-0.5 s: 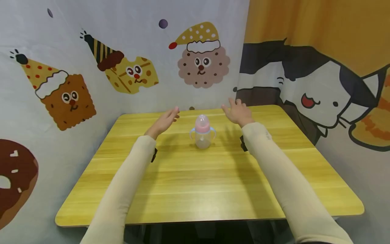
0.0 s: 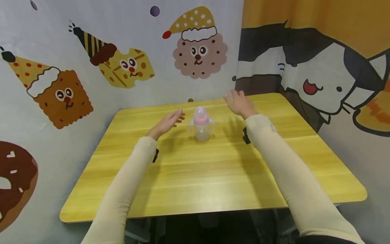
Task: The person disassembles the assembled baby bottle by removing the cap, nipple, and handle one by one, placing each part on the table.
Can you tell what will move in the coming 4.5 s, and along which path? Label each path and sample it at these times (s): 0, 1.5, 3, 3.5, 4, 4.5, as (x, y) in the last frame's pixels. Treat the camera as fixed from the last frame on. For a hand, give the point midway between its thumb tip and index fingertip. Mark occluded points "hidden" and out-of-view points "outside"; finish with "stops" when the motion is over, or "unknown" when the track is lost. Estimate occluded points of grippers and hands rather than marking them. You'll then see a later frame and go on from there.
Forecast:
clear baby bottle with blue handles: (202, 131) (204, 130) (202, 130) (197, 126) (192, 125) (185, 124)
clear dome bottle cap: (200, 113) (202, 112) (201, 111) (198, 106) (195, 105) (194, 106)
pink collar with nipple and straw: (201, 120) (202, 119) (202, 117) (198, 113) (194, 113) (191, 112)
left hand: (184, 112) (201, 127) (202, 127) (197, 124) (192, 122) (188, 122)
right hand: (230, 92) (232, 95) (228, 98) (222, 96) (217, 94) (212, 95)

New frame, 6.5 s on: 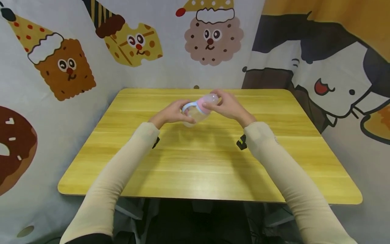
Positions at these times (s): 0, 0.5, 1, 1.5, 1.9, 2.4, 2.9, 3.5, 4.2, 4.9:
clear dome bottle cap: (211, 100) (212, 101) (214, 100) (214, 102) (215, 103) (215, 102) (215, 101) (215, 99) (220, 98) (226, 96)
right hand: (207, 99) (208, 101) (208, 100) (209, 101) (209, 103) (209, 101) (209, 101) (211, 99) (216, 96) (223, 94)

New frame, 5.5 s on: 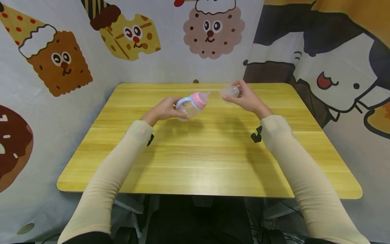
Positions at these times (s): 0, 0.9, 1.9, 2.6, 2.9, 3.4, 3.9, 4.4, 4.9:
clear dome bottle cap: (230, 94) (232, 99) (231, 108) (231, 108) (232, 109) (232, 109) (231, 113) (231, 113) hidden
right hand: (229, 92) (231, 97) (231, 104) (232, 106) (233, 107) (229, 100) (218, 92) (209, 91) (203, 99)

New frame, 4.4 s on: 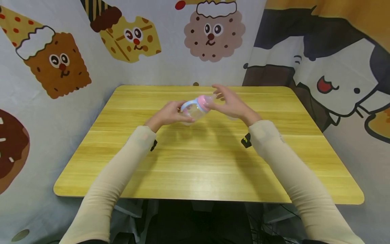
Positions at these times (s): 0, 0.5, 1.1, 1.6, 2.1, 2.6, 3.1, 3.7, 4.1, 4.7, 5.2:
right hand: (210, 94) (205, 102) (204, 104) (204, 108) (205, 108) (205, 108) (206, 107) (208, 107) (208, 107) (207, 98) (212, 101)

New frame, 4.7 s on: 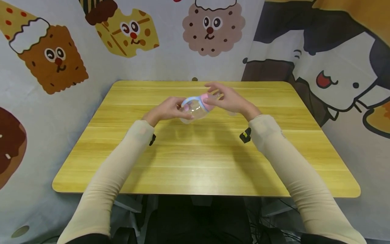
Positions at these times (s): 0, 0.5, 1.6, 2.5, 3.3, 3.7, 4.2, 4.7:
right hand: (206, 93) (212, 97) (209, 102) (208, 102) (207, 103) (208, 99) (213, 97) (210, 100)

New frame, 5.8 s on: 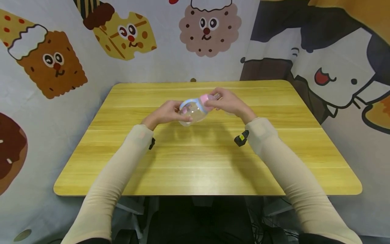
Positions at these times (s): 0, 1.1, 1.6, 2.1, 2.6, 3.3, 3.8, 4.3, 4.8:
pink collar with nipple and straw: (207, 102) (210, 96) (211, 94) (212, 92) (213, 89) (219, 80) (225, 73) (232, 81) (236, 91)
right hand: (208, 101) (211, 96) (212, 94) (214, 91) (215, 89) (222, 80) (227, 74) (234, 81) (239, 92)

